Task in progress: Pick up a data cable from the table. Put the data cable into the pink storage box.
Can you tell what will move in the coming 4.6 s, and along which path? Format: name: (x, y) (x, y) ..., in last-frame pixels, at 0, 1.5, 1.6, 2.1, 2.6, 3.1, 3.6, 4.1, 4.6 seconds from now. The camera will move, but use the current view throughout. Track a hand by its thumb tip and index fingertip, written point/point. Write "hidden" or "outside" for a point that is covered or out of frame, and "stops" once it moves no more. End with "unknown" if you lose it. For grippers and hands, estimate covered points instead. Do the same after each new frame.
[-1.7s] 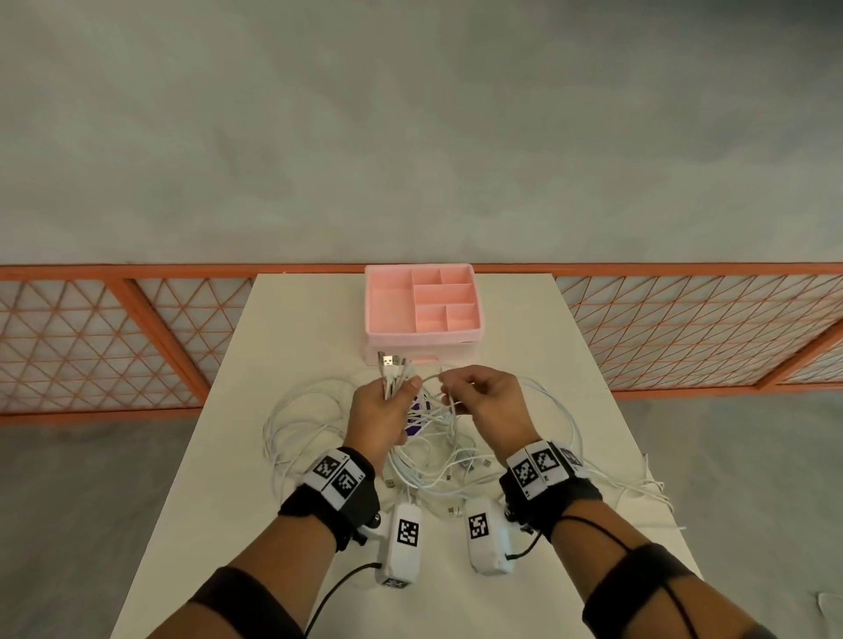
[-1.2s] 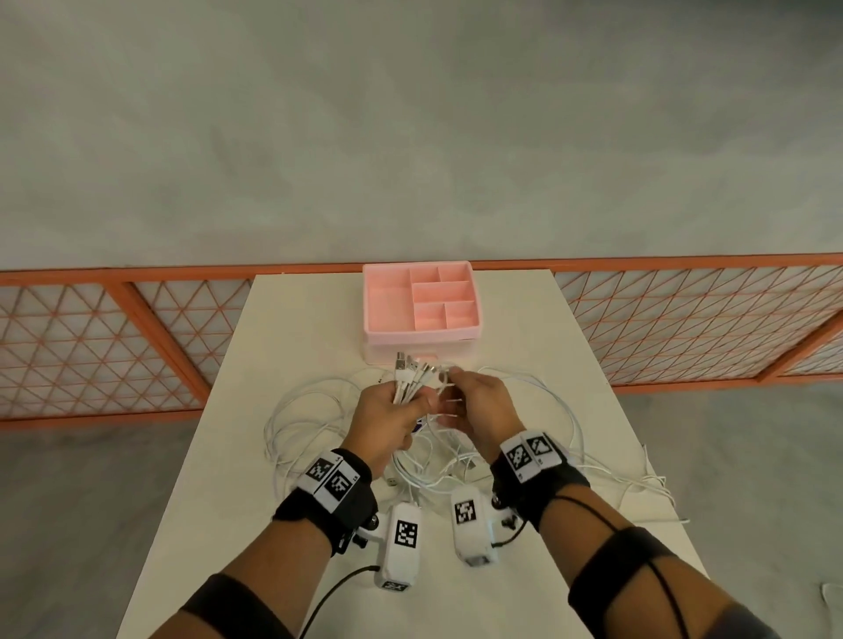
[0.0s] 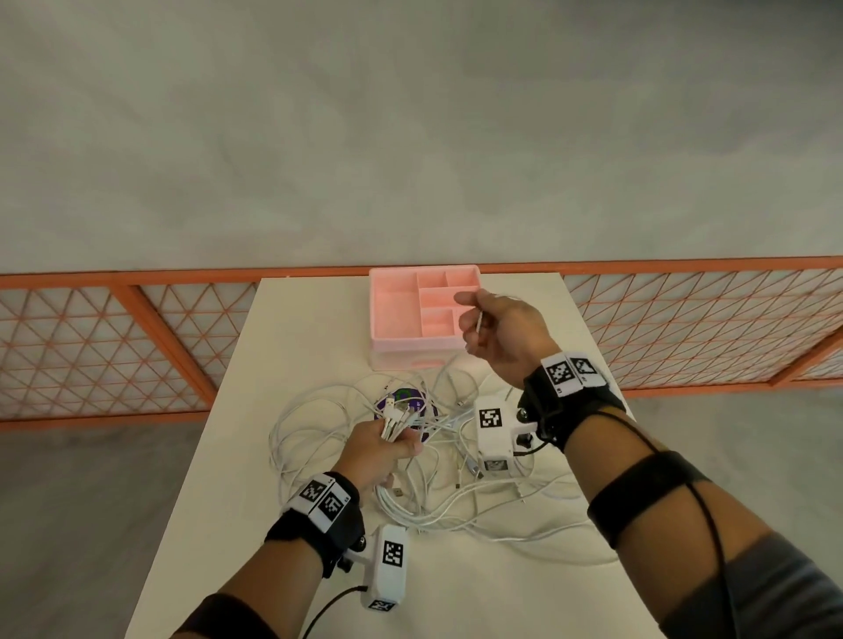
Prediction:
bundle of white data cables: (406, 481) (416, 469) (417, 470) (414, 455) (414, 411) (405, 415) (435, 411) (441, 468) (408, 499)
left hand: (417, 446)/(413, 444) (426, 408)/(427, 420) (428, 410)/(430, 422) (395, 362)/(399, 390) (388, 305)/(401, 333) (312, 315)/(330, 340) (333, 334)/(349, 359) (366, 372)/(375, 395) (381, 411)/(380, 423)
right hand: (480, 293)/(455, 302) (556, 312)/(544, 309) (569, 323)/(555, 325) (615, 429)/(641, 423) (391, 437)/(407, 441) (495, 443)/(519, 454) (630, 402)/(649, 420) (639, 509)/(670, 528) (563, 523)/(578, 495)

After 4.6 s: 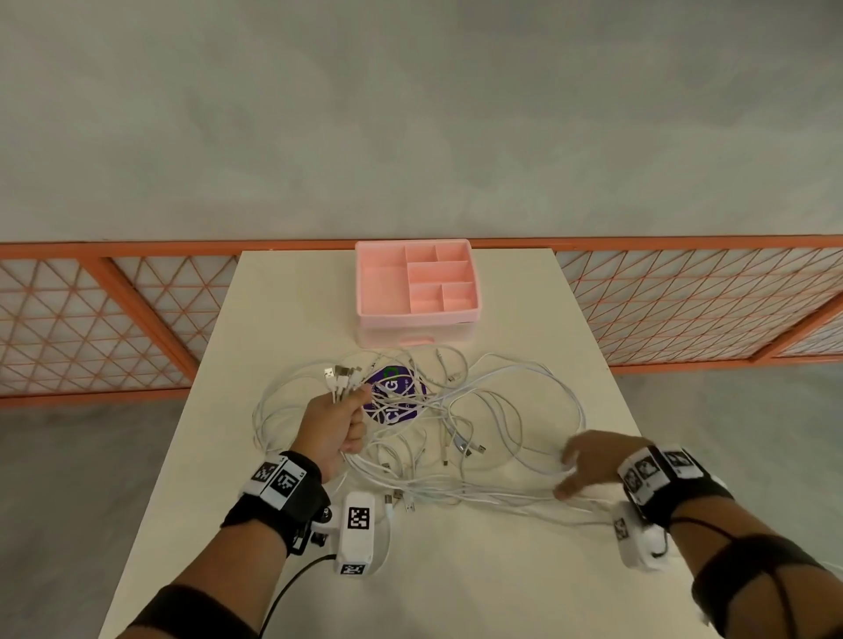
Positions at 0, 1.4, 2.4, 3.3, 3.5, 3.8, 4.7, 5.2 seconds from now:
bundle of white data cables: (395, 477) (387, 452) (392, 479) (399, 496) (397, 457) (400, 446) (422, 447) (410, 463)
white data cable: hidden (435, 470) (457, 375) (483, 352) (448, 386) (434, 413) (457, 349) (485, 326)
left hand: (368, 389)/(366, 402) (402, 367)/(403, 379) (399, 391)/(410, 403) (419, 432)/(419, 433) (400, 369)/(409, 378) (398, 358)/(401, 360) (422, 352)/(440, 368) (421, 383)/(424, 397)
right hand: (549, 499)/(565, 471) (404, 443)/(411, 455) (444, 330)/(433, 332) (488, 293)/(470, 294) (439, 342)/(425, 356) (403, 386)/(408, 407) (468, 298)/(443, 316) (513, 300)/(505, 323)

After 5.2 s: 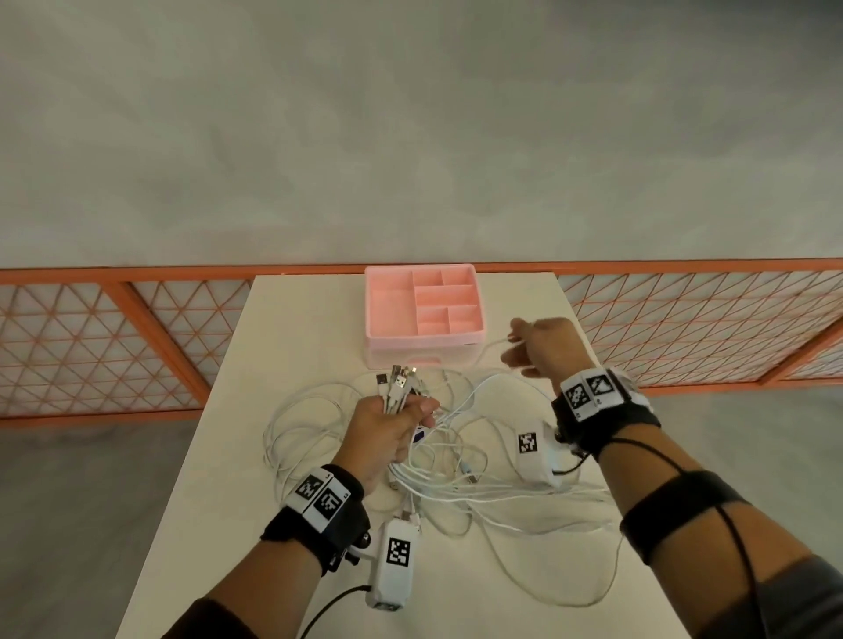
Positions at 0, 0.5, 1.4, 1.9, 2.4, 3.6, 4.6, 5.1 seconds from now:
bundle of white data cables: (419, 481) (419, 485) (416, 483) (417, 486) (391, 435) (400, 432) (424, 506) (418, 483)
white data cable: (490, 348) (454, 384) (434, 397) hidden hidden hidden hidden hidden
left hand: (429, 402)/(432, 416) (429, 402)/(428, 416) (403, 383)/(415, 410) (402, 394)/(410, 429) (344, 364)/(363, 383) (371, 358)/(384, 379) (395, 406)/(398, 432) (398, 392)/(401, 419)
right hand: (516, 323)/(509, 345) (454, 366)/(450, 371) (439, 389)/(442, 400) (408, 412)/(412, 421) (484, 420)/(481, 427) (387, 453)/(398, 453) (594, 554)/(603, 522) (467, 422)/(446, 421)

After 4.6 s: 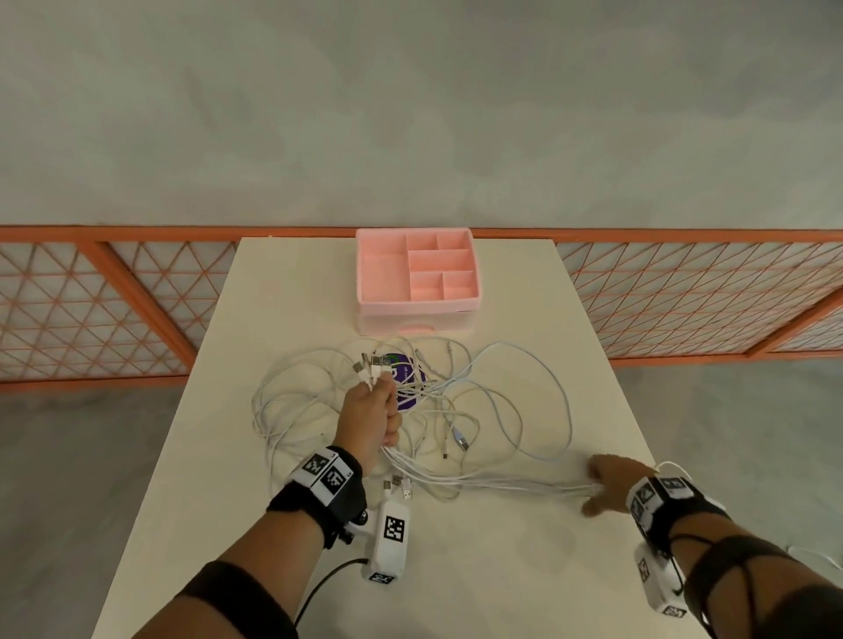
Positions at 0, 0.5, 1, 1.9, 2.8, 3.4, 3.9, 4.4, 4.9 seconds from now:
bundle of white data cables: (415, 472) (410, 449) (408, 455) (423, 443) (427, 452) (424, 456) (431, 450) (423, 490) (427, 450)
pale blue data cable: (533, 358) (533, 358) (533, 358) (463, 331) (466, 390) (490, 393) (436, 397) (478, 356) (439, 391)
left hand: (387, 372)/(389, 398) (390, 358)/(393, 385) (391, 367)/(396, 393) (407, 353)/(413, 375) (407, 366)/(409, 391) (407, 360)/(388, 392) (433, 366)/(434, 384) (445, 417)/(440, 432) (438, 368)/(439, 383)
right hand: (581, 516)/(591, 487) (460, 389)/(439, 388) (453, 404)/(440, 401) (474, 344)/(478, 342) (420, 417)/(419, 416) (504, 397)/(500, 395) (435, 411)/(443, 401) (509, 298)/(492, 298) (437, 412)/(431, 428)

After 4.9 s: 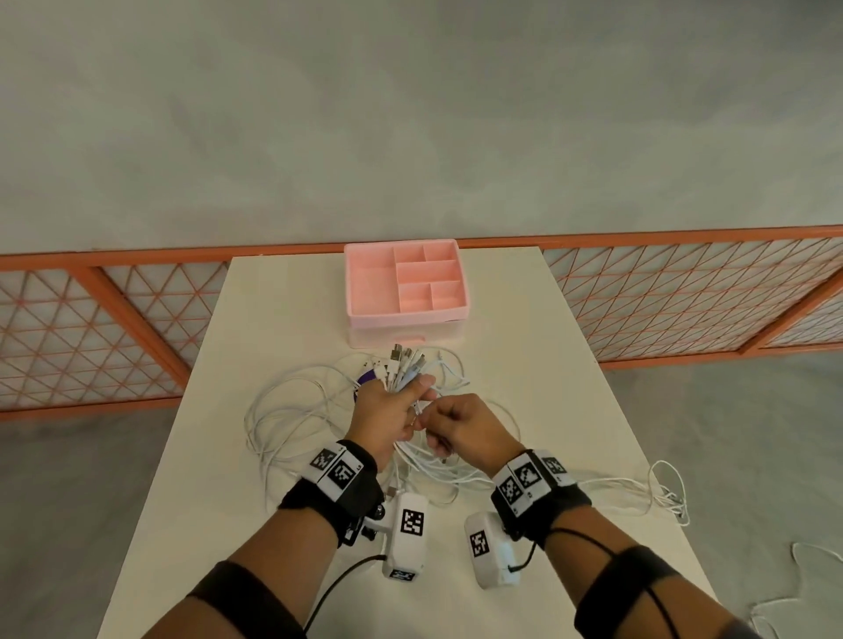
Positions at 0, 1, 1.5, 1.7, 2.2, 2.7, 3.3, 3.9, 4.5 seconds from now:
bundle of white data cables: (419, 458) (416, 483) (411, 478) (412, 477) (416, 467) (413, 451) (412, 449) (400, 426) (402, 424)
pale blue data cable: (428, 399) (479, 363) (562, 353) (543, 377) (448, 398) (510, 419) (555, 395) hidden hidden
left hand: (426, 376)/(428, 392) (429, 407)/(426, 426) (404, 400)/(412, 407) (409, 402)/(417, 404) (425, 391)/(429, 394) (393, 362)/(406, 376) (375, 359)/(392, 372) (380, 351)/(396, 367) (309, 346)/(324, 366)
right hand: (427, 420)/(422, 436) (528, 310)/(518, 309) (635, 319)/(633, 309) (686, 364)/(686, 373) (435, 400)/(434, 407) (558, 415)/(558, 419) (666, 379)/(658, 378) (380, 440)/(392, 424) (578, 432)/(597, 445)

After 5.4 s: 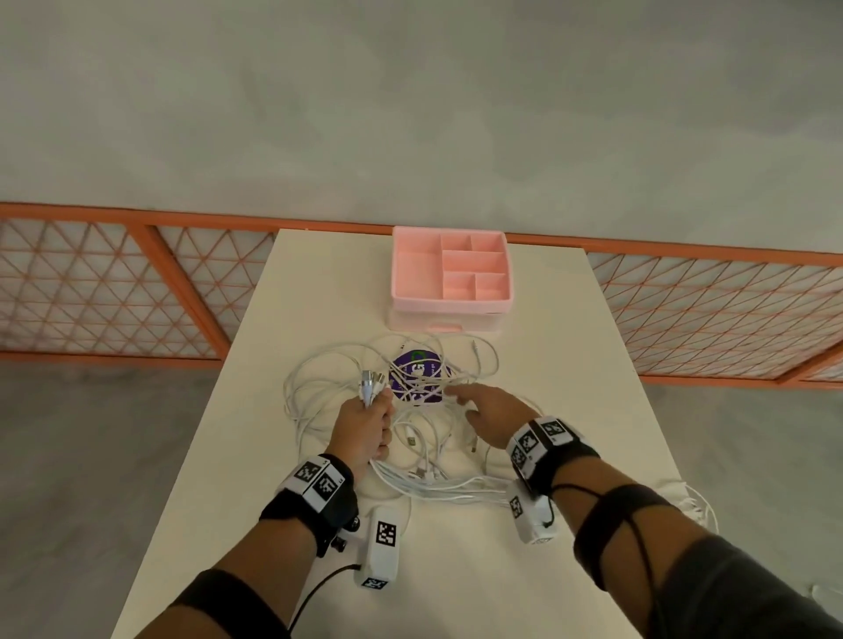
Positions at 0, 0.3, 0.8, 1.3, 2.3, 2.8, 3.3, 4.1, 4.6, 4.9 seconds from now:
bundle of white data cables: (402, 480) (402, 481) (418, 457) (429, 421) (428, 428) (441, 445) (436, 453) (429, 419) (441, 441) (436, 445)
left hand: (388, 389)/(389, 413) (390, 387)/(390, 412) (403, 365)/(403, 389) (401, 336)/(426, 359) (415, 354)/(421, 380) (440, 393)/(450, 392) (438, 408)/(455, 410) (402, 329)/(397, 351) (428, 343)/(415, 362) (427, 350)/(409, 372)
right hand: (475, 411)/(448, 393) (457, 406)/(449, 397) (457, 325)/(479, 342) (428, 362)/(424, 368) (433, 415)/(438, 423) (407, 367)/(432, 331) (429, 369)/(416, 345) (459, 411)/(485, 445) (520, 415)/(518, 413) (545, 369)/(539, 373)

